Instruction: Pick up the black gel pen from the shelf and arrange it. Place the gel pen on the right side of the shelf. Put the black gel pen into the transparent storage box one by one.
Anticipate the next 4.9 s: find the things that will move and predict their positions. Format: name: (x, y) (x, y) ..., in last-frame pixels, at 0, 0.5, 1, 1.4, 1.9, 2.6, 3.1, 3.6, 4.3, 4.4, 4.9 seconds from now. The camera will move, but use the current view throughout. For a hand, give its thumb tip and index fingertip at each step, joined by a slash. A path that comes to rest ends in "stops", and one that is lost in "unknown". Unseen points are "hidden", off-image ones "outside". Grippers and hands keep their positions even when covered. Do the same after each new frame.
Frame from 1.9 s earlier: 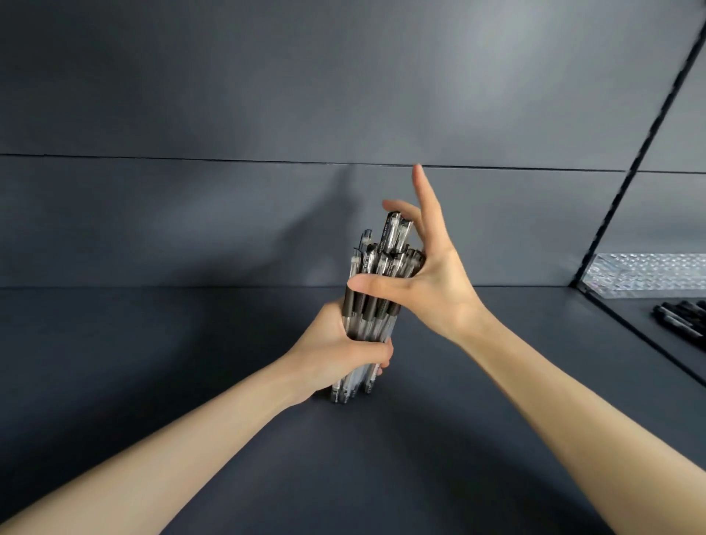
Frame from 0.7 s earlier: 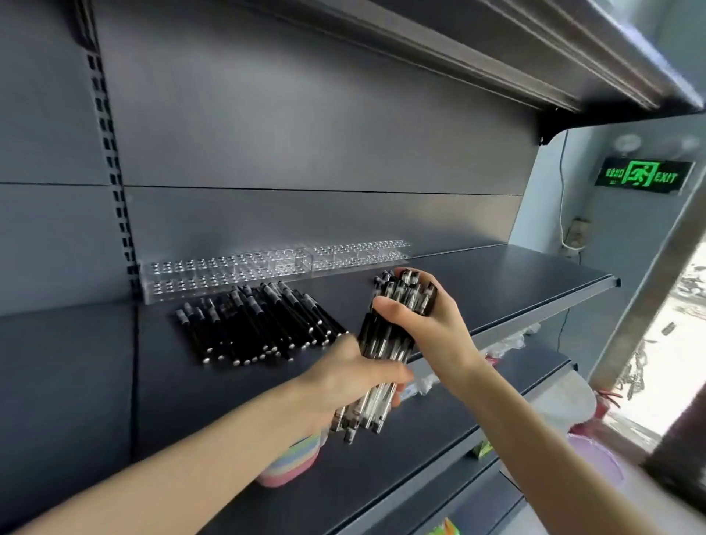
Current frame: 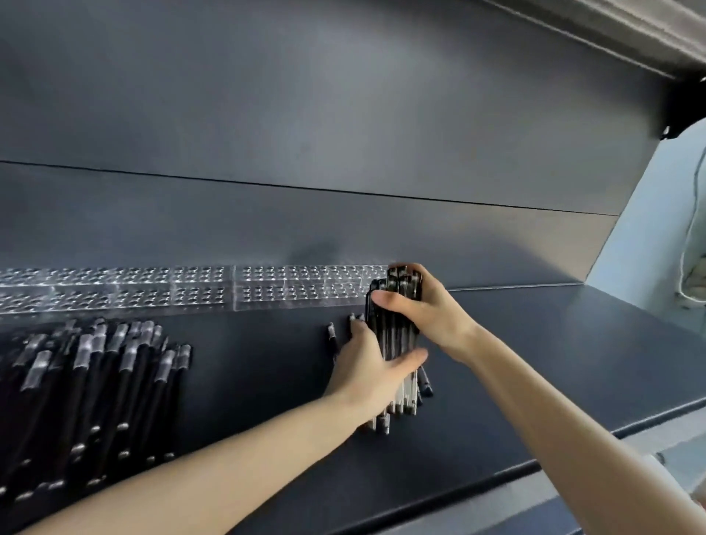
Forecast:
bundle of clear-barrel gel pens: (394, 344) (370, 360) (366, 371) (359, 369) (412, 336) stops
left hand: (426, 340)/(380, 329) (425, 338)/(358, 316) (394, 339)/(363, 307) (377, 319)/(353, 307) (173, 332)/(170, 336) outside outside outside outside outside outside
right hand: (373, 293)/(383, 272) (376, 308)/(369, 299) (388, 324)/(377, 305) (388, 310)/(381, 297) (244, 322)/(243, 316) outside outside/(4, 329) outside/(7, 326) outside outside outside

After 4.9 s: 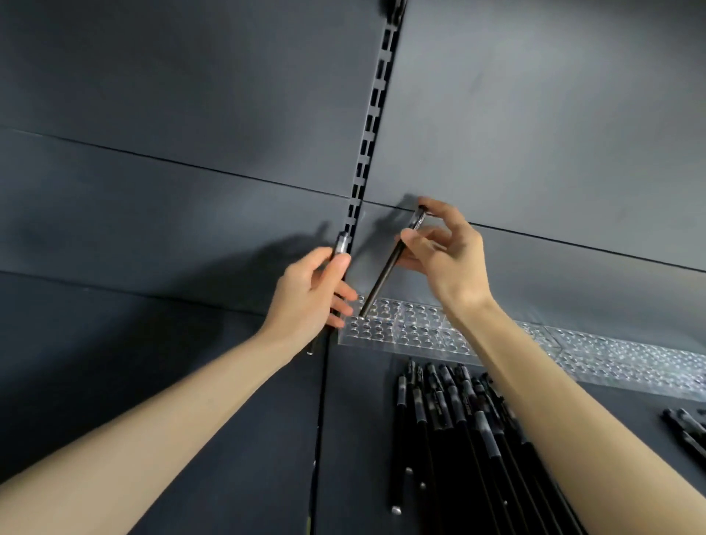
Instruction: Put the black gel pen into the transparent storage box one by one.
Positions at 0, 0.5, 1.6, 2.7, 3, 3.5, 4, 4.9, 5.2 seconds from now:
black gel pen: (392, 263) (373, 262) (369, 278) stops
black gel pen: (329, 289) (323, 279) (381, 290) (381, 278) stops
black gel pen: hidden hidden hidden hidden hidden hidden hidden (473, 433) (459, 333)
black gel pen: hidden hidden hidden hidden hidden hidden hidden (450, 445) (406, 343)
left hand: (348, 256)/(354, 260) (332, 259)/(344, 267) (383, 308)/(380, 308) (376, 308)/(353, 289) (376, 309)/(354, 291) (408, 351)/(380, 334) (456, 437)/(398, 393) (482, 404)/(484, 400) (425, 321)/(428, 326)
right hand: (403, 230)/(414, 200) (381, 240)/(386, 213) (403, 267)/(411, 244) (397, 258)/(396, 239) (397, 263)/(396, 243) (436, 295)/(428, 294) (471, 426)/(449, 376) (497, 372)/(495, 344) (477, 294)/(491, 275)

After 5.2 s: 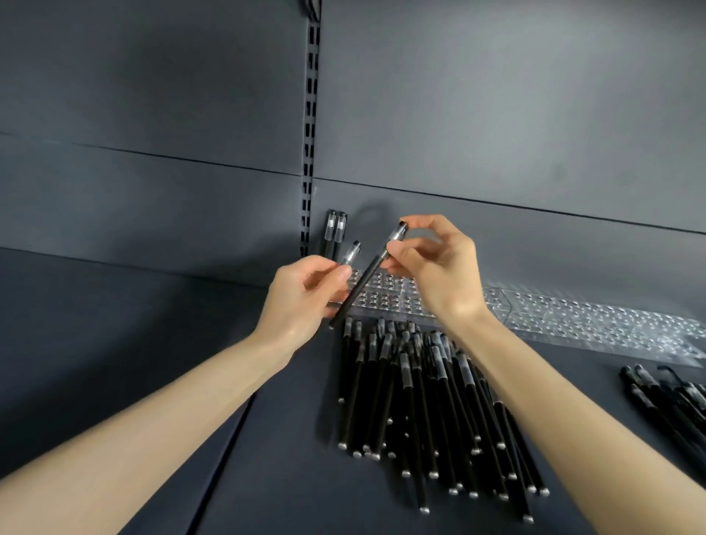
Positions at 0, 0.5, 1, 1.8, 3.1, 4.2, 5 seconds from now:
black gel pen: (368, 275) (361, 222) (352, 245) stops
black gel pen: (330, 287) (314, 249) (311, 247) (363, 242) stops
left hand: (346, 268)/(351, 273) (317, 239)/(322, 228) (314, 240)/(322, 248) (339, 260)/(340, 260) (335, 275)/(315, 258) (394, 357)/(347, 322) (369, 337)/(366, 357)
right hand: (391, 244)/(398, 225) (372, 199)/(380, 183) (360, 230)/(358, 213) (371, 216)/(383, 194) (370, 231)/(369, 215) (398, 344)/(392, 314) (405, 345)/(397, 315)

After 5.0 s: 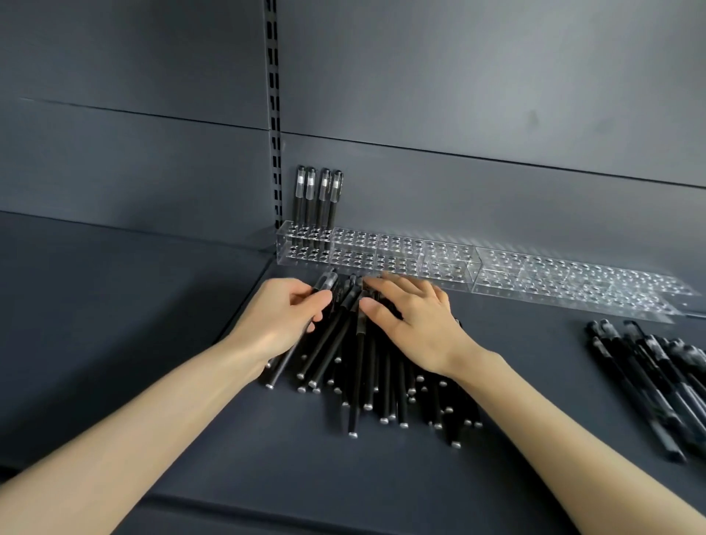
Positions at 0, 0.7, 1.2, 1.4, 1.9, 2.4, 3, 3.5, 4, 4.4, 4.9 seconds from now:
black gel pen: (301, 332) (346, 232) (356, 185) (350, 198) (345, 206) stops
black gel pen: (296, 320) (316, 225) (310, 214) (313, 213) (319, 217) (360, 196) (355, 207) stops
black gel pen: hidden hidden hidden hidden hidden hidden hidden hidden hidden (307, 320) (347, 259)
black gel pen: hidden hidden hidden hidden hidden hidden hidden hidden hidden (291, 324) (327, 267)
left hand: (328, 289)/(327, 308) (327, 210)/(332, 218) (309, 205)/(322, 212) (308, 211)/(321, 217) (316, 215)/(327, 219) (334, 231)/(340, 227) (336, 256)/(340, 248) (339, 254)/(337, 252) (355, 312)/(336, 281) (329, 293)/(327, 304) (358, 260)/(361, 253)
right hand: (363, 297)/(361, 270) (362, 191)/(373, 182) (368, 153)/(375, 142) (353, 172)/(356, 159) (357, 184)/(358, 170) (369, 177)/(380, 151) (365, 193)/(363, 175) (371, 196)/(370, 181) (361, 288)/(363, 275) (359, 289)/(365, 276) (367, 232)/(374, 226)

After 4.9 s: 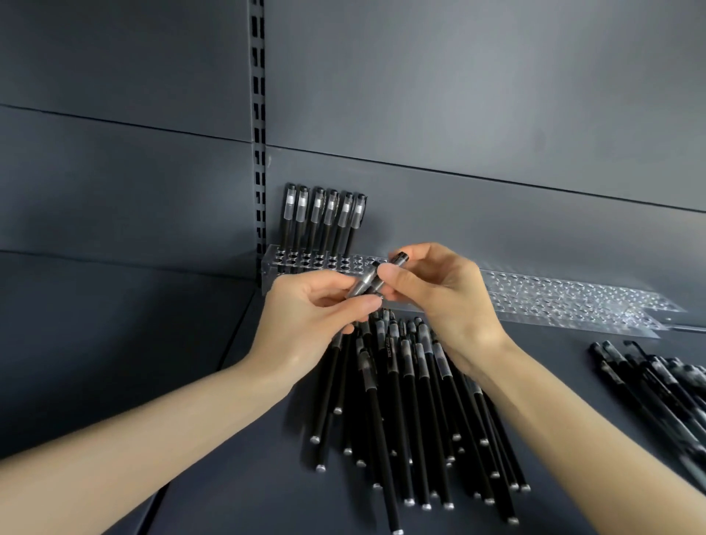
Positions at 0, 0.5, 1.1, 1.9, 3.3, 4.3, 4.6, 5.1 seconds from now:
black gel pen: (359, 298) (388, 217) (367, 230) stops
black gel pen: (336, 309) (319, 247) (321, 243) (358, 258) (378, 236) stops
left hand: (373, 299)/(376, 290) (336, 219)/(347, 226) (323, 236)/(331, 233) (355, 263)/(373, 262) (359, 286)/(357, 274) (398, 368)/(336, 322) (372, 372)/(317, 334) (351, 360)/(366, 361)
right hand: (381, 267)/(388, 259) (403, 189)/(416, 162) (372, 215)/(374, 193) (367, 234)/(375, 210) (390, 217)/(389, 200) (406, 352)/(394, 314) (406, 368)/(393, 321) (413, 362)/(401, 315)

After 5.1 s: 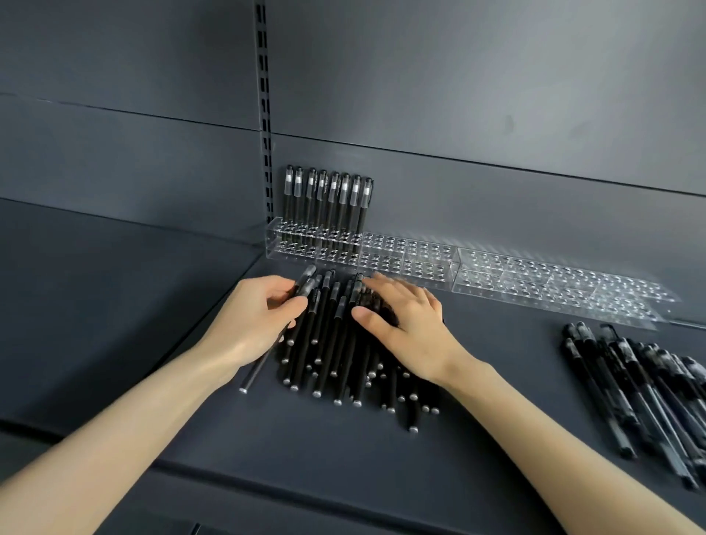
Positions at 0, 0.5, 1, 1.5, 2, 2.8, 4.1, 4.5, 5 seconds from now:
black gel pen: (280, 333) (364, 241) (383, 185) (374, 202) (373, 209) stops
black gel pen: (280, 314) (345, 248) (335, 212) (340, 218) (341, 221) (394, 186) (382, 212) stops
left hand: (305, 297)/(314, 297) (360, 251)/(355, 246) (335, 205)/(345, 211) (333, 217)/(344, 217) (334, 218)/(346, 220) (358, 239)/(363, 231) (361, 240)/(366, 229) (333, 295)/(306, 268) (314, 306)/(301, 269)
right hand: (355, 304)/(359, 271) (389, 218)/(400, 202) (404, 159)/(409, 145) (386, 186)/(385, 170) (386, 196)/(381, 182) (414, 164)/(416, 143) (396, 199)/(398, 183) (345, 286)/(350, 266) (337, 293)/(349, 269)

